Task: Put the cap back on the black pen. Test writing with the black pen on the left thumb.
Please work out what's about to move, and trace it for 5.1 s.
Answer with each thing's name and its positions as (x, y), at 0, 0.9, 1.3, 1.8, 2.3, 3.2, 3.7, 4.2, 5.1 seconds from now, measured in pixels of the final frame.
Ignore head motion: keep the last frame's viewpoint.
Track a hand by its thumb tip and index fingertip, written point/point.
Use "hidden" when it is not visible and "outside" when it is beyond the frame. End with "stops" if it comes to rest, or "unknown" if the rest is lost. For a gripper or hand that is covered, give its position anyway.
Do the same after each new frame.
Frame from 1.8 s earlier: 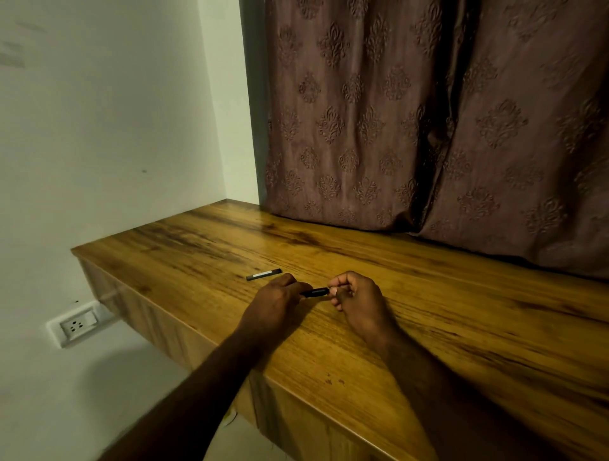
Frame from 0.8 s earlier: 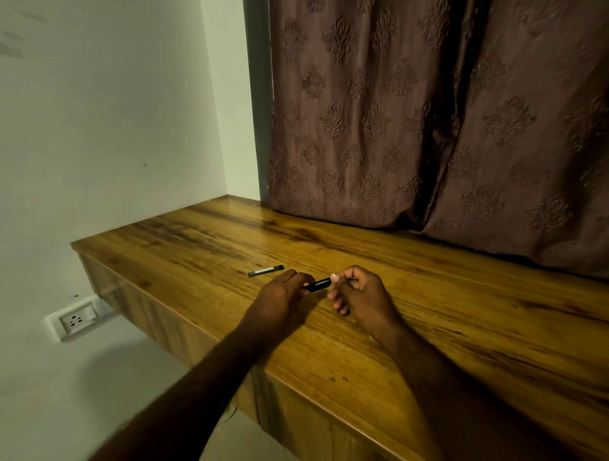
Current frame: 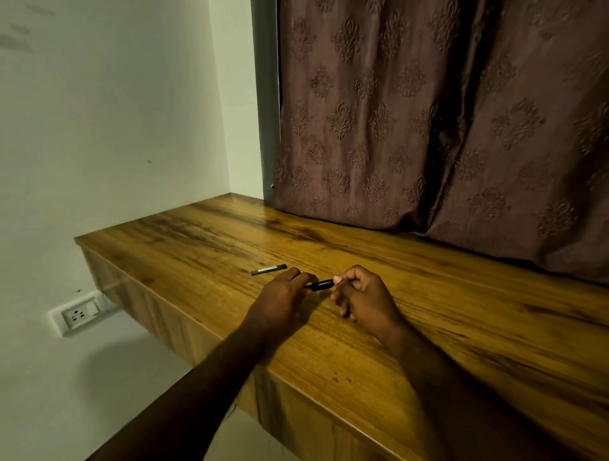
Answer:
black pen: (317, 286) (315, 283) (313, 283) (314, 283) (315, 284) (314, 277) (341, 273) (362, 269) (355, 267)
small black pen cap: hidden (355, 275) (338, 281) (338, 281) (336, 284) (359, 263) (371, 251) (395, 246) (377, 235)
left hand: (323, 290)/(321, 283) (313, 293)/(313, 278) (313, 294)/(310, 283) (315, 294)/(313, 282) (308, 297)/(312, 283) (312, 285)/(312, 275) (328, 286)/(329, 290) (308, 297)/(317, 292) (314, 304)/(318, 297)
right hand: (337, 277)/(336, 284) (360, 277)/(356, 273) (343, 283)/(342, 280) (344, 282)/(343, 279) (339, 279)/(337, 288) (336, 266)/(335, 272) (350, 259)/(365, 242) (360, 258)/(393, 235) (353, 254)/(378, 226)

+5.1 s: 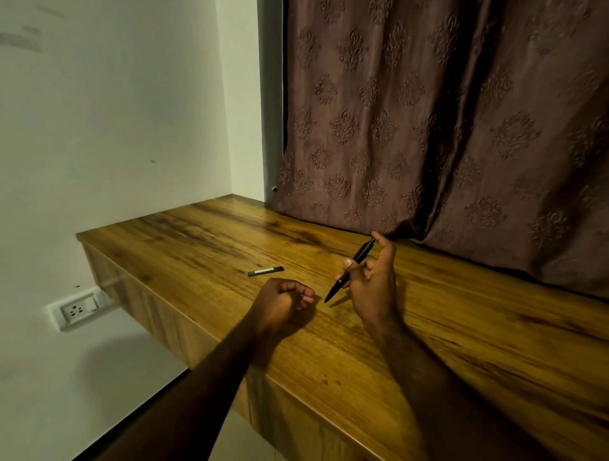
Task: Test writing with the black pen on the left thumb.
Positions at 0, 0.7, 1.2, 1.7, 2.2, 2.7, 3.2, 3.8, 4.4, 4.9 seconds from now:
left hand: (308, 307)/(312, 300) (308, 306)/(313, 301) (302, 308)/(313, 301) (304, 308)/(315, 301) (312, 301)/(320, 305) (319, 300)/(319, 309) (314, 282)/(316, 300) (295, 262)/(318, 299) stops

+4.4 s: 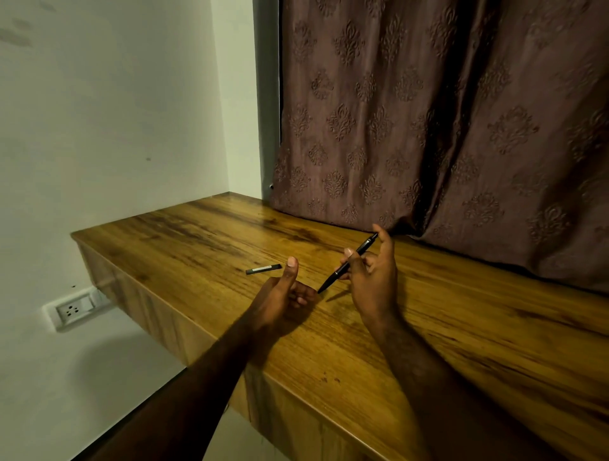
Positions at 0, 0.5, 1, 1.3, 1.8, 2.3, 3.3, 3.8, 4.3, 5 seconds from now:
black pen: (347, 263) (346, 264) (346, 262) (345, 263) (345, 263) (346, 264) (348, 263) (359, 258) (355, 257) (345, 261)
small black pen cap: (377, 234) (375, 234) (374, 233) (373, 233) (373, 233) (374, 235) (377, 235) (394, 236) (388, 236) (376, 238)
left hand: (295, 260)/(319, 299) (296, 257)/(318, 298) (295, 260)/(318, 298) (298, 257)/(318, 297) (296, 262)/(317, 298) (294, 258)/(318, 298) (290, 254)/(314, 292) (280, 256)/(310, 292) stops
right hand: (349, 248)/(373, 225) (348, 248)/(372, 224) (349, 246)/(369, 225) (347, 246)/(369, 225) (347, 246)/(367, 224) (348, 247)/(371, 224) (350, 247)/(376, 224) (364, 243)/(393, 224) (361, 243)/(386, 225) (348, 248)/(372, 227)

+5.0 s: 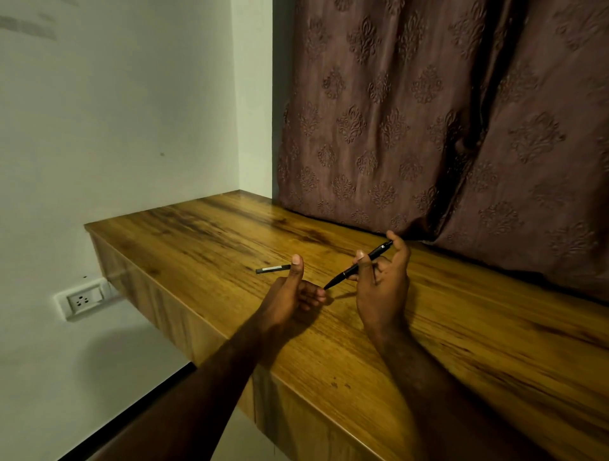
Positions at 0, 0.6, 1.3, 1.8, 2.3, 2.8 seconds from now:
black pen: (358, 265) (349, 267) (296, 281) (286, 274) (283, 275) (281, 274)
small black pen cap: (390, 242) (386, 254) (329, 278) (318, 267) (311, 270) (308, 270)
left hand: (297, 258)/(324, 297) (313, 281)/(313, 291) (260, 282)/(255, 289) (253, 275)/(252, 279) (250, 276)/(246, 287) (244, 267)/(248, 274)
right hand: (362, 252)/(387, 231) (366, 256)/(380, 244) (312, 286)/(312, 280) (302, 275)/(300, 269) (302, 274)/(303, 261) (307, 259)/(308, 266)

